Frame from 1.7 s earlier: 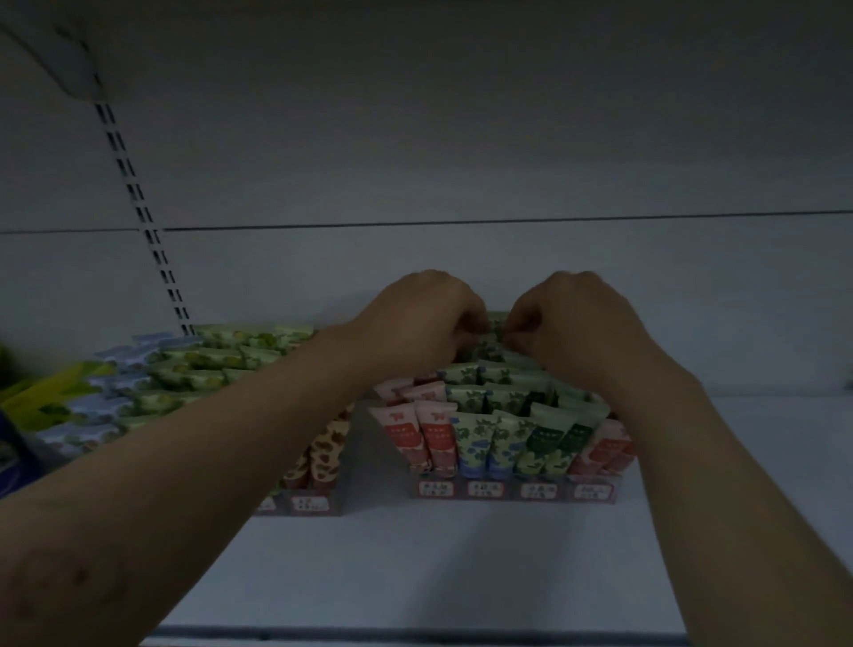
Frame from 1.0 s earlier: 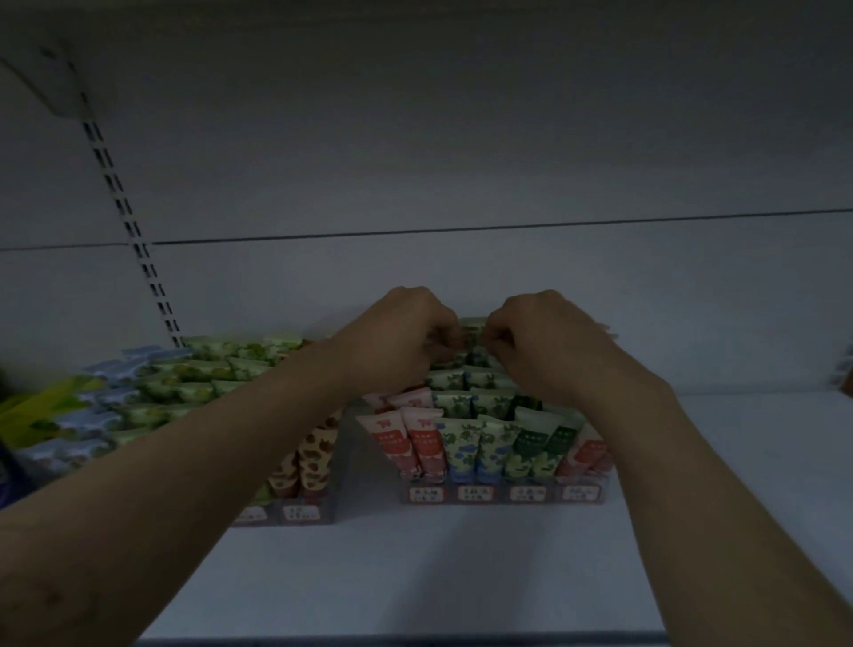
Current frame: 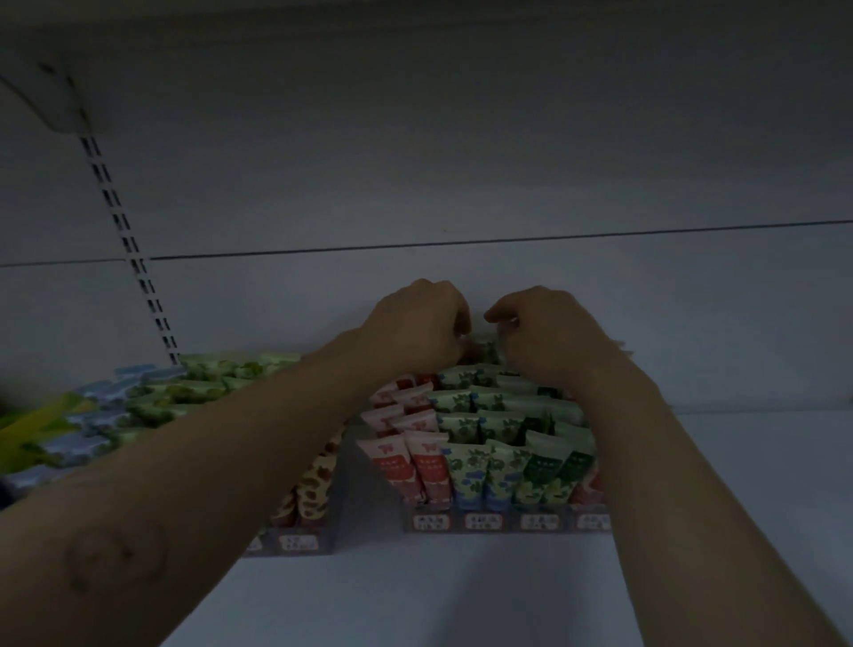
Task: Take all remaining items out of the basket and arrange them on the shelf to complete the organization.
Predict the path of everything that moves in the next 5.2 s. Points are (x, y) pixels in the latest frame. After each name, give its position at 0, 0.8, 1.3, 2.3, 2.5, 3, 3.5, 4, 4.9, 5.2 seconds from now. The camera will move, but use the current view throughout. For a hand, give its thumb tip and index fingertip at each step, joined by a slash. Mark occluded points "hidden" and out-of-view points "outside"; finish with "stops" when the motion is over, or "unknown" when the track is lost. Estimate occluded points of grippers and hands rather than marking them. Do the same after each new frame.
left hand: (478, 342)/(467, 325) (458, 344)/(463, 348) (458, 346)/(466, 344) (446, 343)/(453, 348) (446, 343)/(450, 346) (438, 347)/(441, 350) (458, 337)/(461, 337) (459, 314)/(468, 297) (533, 337)/(508, 341) (521, 353)/(519, 342)
right hand: (503, 319)/(485, 309) (492, 333)/(488, 336) (476, 340)/(465, 334) (478, 339)/(471, 337) (479, 339)/(474, 336) (476, 341)/(474, 340) (497, 325)/(477, 312) (607, 317)/(571, 293) (543, 335)/(531, 338) (543, 339)/(531, 340)

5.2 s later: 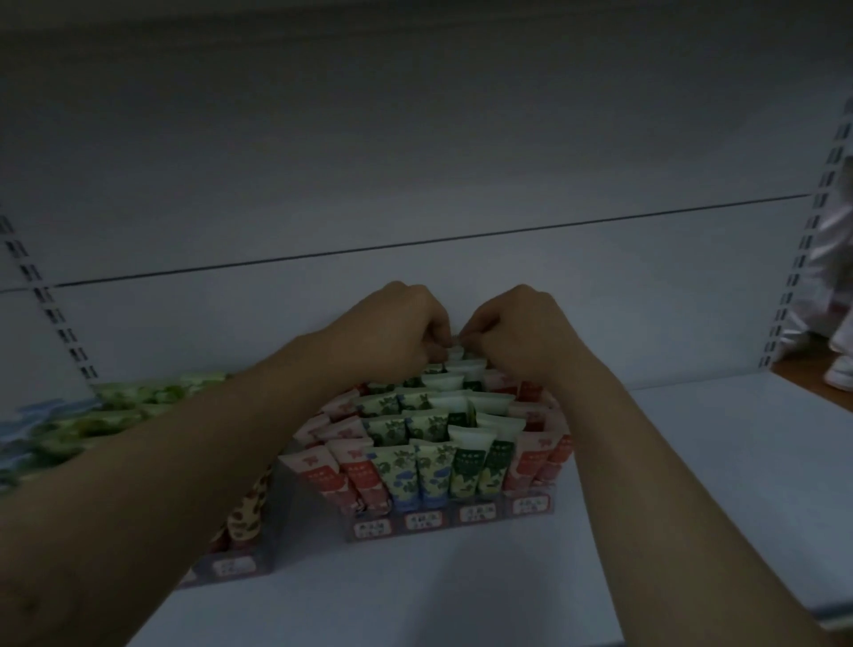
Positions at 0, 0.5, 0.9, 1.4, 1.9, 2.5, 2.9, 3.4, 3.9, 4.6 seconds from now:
left hand: (448, 350)/(447, 339) (436, 346)/(434, 340) (426, 311)/(429, 310) (450, 342)/(448, 342) (448, 340)/(444, 344) (439, 342)/(437, 349) (440, 341)/(438, 348) (451, 337)/(456, 338) (452, 336)/(452, 342) (473, 349)/(474, 336)
right hand: (467, 334)/(457, 336) (477, 342)/(467, 347) (500, 311)/(486, 316) (470, 324)/(461, 330) (467, 332)/(461, 337) (481, 333)/(466, 340) (480, 323)/(474, 329) (473, 325)/(475, 328) (476, 328)/(466, 334) (551, 318)/(536, 320)

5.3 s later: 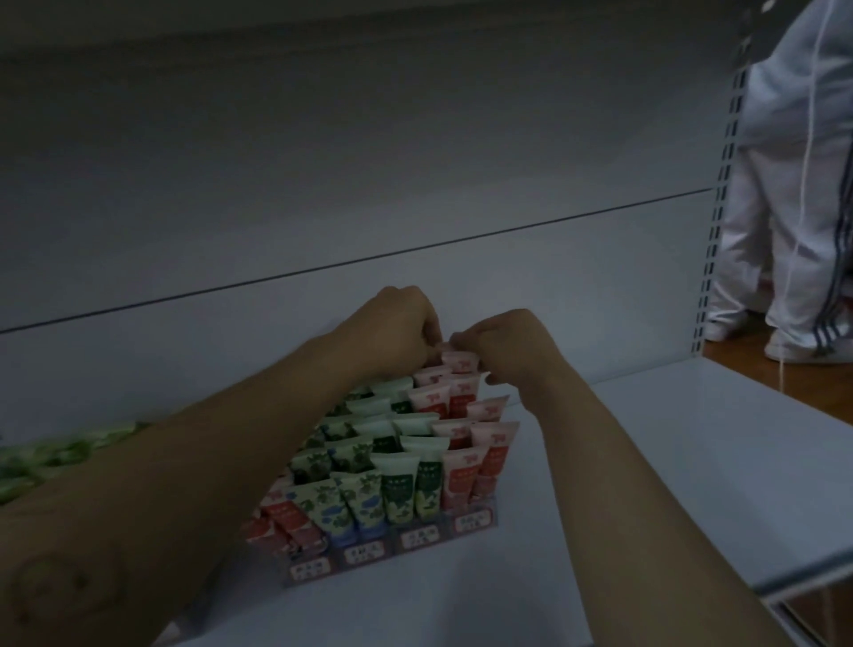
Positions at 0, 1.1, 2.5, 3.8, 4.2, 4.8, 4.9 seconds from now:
left hand: (440, 351)/(438, 337) (442, 359)/(443, 356) (437, 371)/(449, 363) (469, 406)/(469, 411) (469, 408)/(475, 401) (481, 442)/(473, 432) (475, 442)/(468, 440)
right hand: (453, 338)/(463, 353) (468, 347)/(465, 349) (494, 374)/(480, 369) (504, 403)/(491, 391) (511, 403)/(484, 393) (495, 431)/(481, 419) (507, 431)/(494, 422)

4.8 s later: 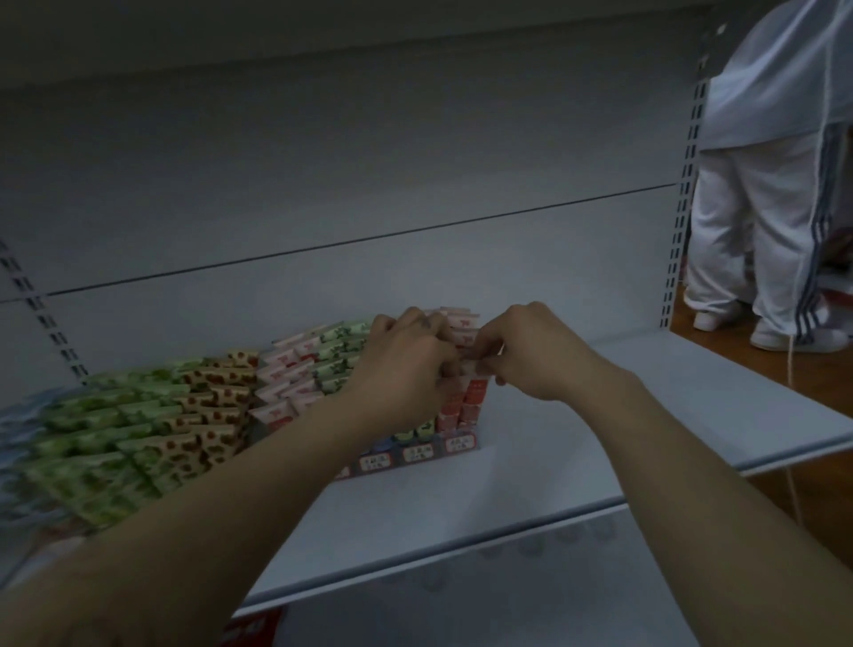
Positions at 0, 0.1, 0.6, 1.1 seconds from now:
left hand: (464, 371)/(460, 366) (461, 371)/(456, 371) (460, 364)/(452, 366) (418, 378)/(430, 333)

